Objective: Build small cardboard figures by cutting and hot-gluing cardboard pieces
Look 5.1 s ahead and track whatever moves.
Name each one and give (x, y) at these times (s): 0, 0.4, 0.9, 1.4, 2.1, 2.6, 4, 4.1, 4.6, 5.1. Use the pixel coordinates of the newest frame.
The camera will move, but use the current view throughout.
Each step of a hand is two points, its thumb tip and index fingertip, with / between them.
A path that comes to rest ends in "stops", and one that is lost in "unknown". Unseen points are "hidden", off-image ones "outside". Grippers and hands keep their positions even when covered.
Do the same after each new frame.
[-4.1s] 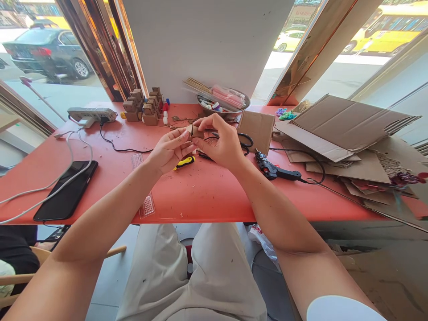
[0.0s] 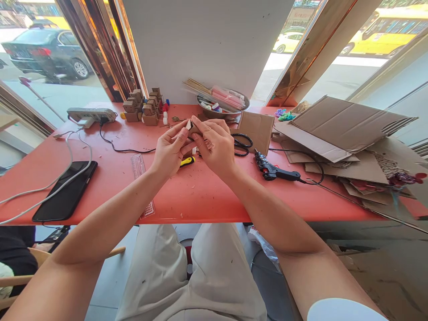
folded cardboard strip: (194, 129) (193, 130) (192, 130) (191, 131) (193, 134) (194, 134) (191, 138) (191, 138) (188, 139) (187, 144)
small triangular cardboard piece: (189, 126) (188, 126) (187, 127) (186, 127) (189, 127) (189, 128) (185, 136) (185, 136) (183, 141) (182, 145)
left hand: (190, 125)/(187, 116) (192, 125)/(187, 119) (193, 128)/(186, 121) (192, 126)/(187, 121) (193, 129)/(191, 122) (195, 127)/(191, 123) (186, 119)/(193, 134) (186, 117)/(194, 136) (189, 120)/(191, 136) (184, 115)/(192, 138)
right hand: (189, 134)/(181, 117) (192, 133)/(182, 119) (192, 133)/(182, 119) (189, 136)/(178, 121) (187, 130)/(189, 126) (185, 130)/(188, 127) (185, 142)/(182, 133) (187, 140)/(182, 133) (194, 139)/(179, 132) (188, 148)/(180, 141)

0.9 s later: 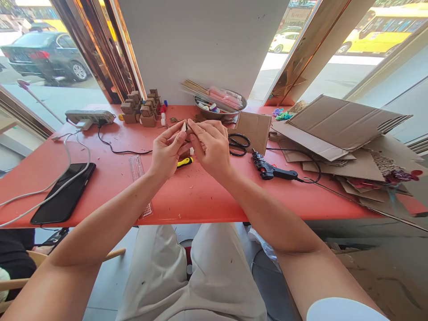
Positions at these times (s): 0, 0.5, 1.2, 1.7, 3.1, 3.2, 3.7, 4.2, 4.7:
folded cardboard strip: (189, 131) (189, 132) (191, 135) (191, 135) (189, 139) (189, 139) (186, 140) (185, 145) (194, 136)
small triangular cardboard piece: (184, 128) (183, 127) (187, 128) (186, 129) (183, 136) (183, 137) (180, 142) (180, 146) (186, 132)
left hand: (190, 129)/(184, 122) (189, 127)/(185, 122) (190, 130)/(189, 123) (192, 128)/(189, 124) (183, 120)/(191, 134) (183, 118)/(191, 137) (187, 121)/(189, 137) (181, 116)/(189, 139) (190, 129)/(190, 139)
right hand: (190, 133)/(179, 120) (187, 136)/(176, 122) (184, 131)/(186, 127) (182, 131)/(185, 128) (183, 143)/(179, 134) (184, 141)/(179, 134) (192, 140)/(177, 133) (186, 148)/(177, 142) (187, 143)/(180, 134)

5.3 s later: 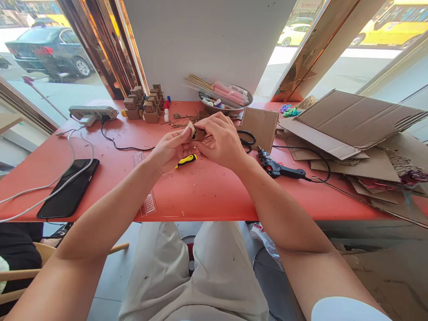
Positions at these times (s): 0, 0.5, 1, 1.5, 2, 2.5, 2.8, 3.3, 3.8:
folded cardboard strip: (199, 134) (202, 131) (210, 126) (198, 136) (201, 131) (200, 136) (202, 133) (195, 137) (195, 134)
left hand: (194, 126)/(193, 134) (189, 120)/(191, 124) (191, 125)/(193, 126) (195, 121)/(198, 136) (199, 133)/(199, 134) (203, 140)/(199, 138) (201, 138)/(195, 140) (191, 142)/(198, 132) (192, 112)/(187, 144)
right hand: (188, 142)/(184, 130) (193, 137)/(190, 132) (202, 132)/(196, 125) (197, 143)/(189, 143) (197, 139)/(197, 127) (198, 141)/(193, 132) (216, 128)/(208, 105) (199, 137)/(193, 132) (192, 132)/(198, 126)

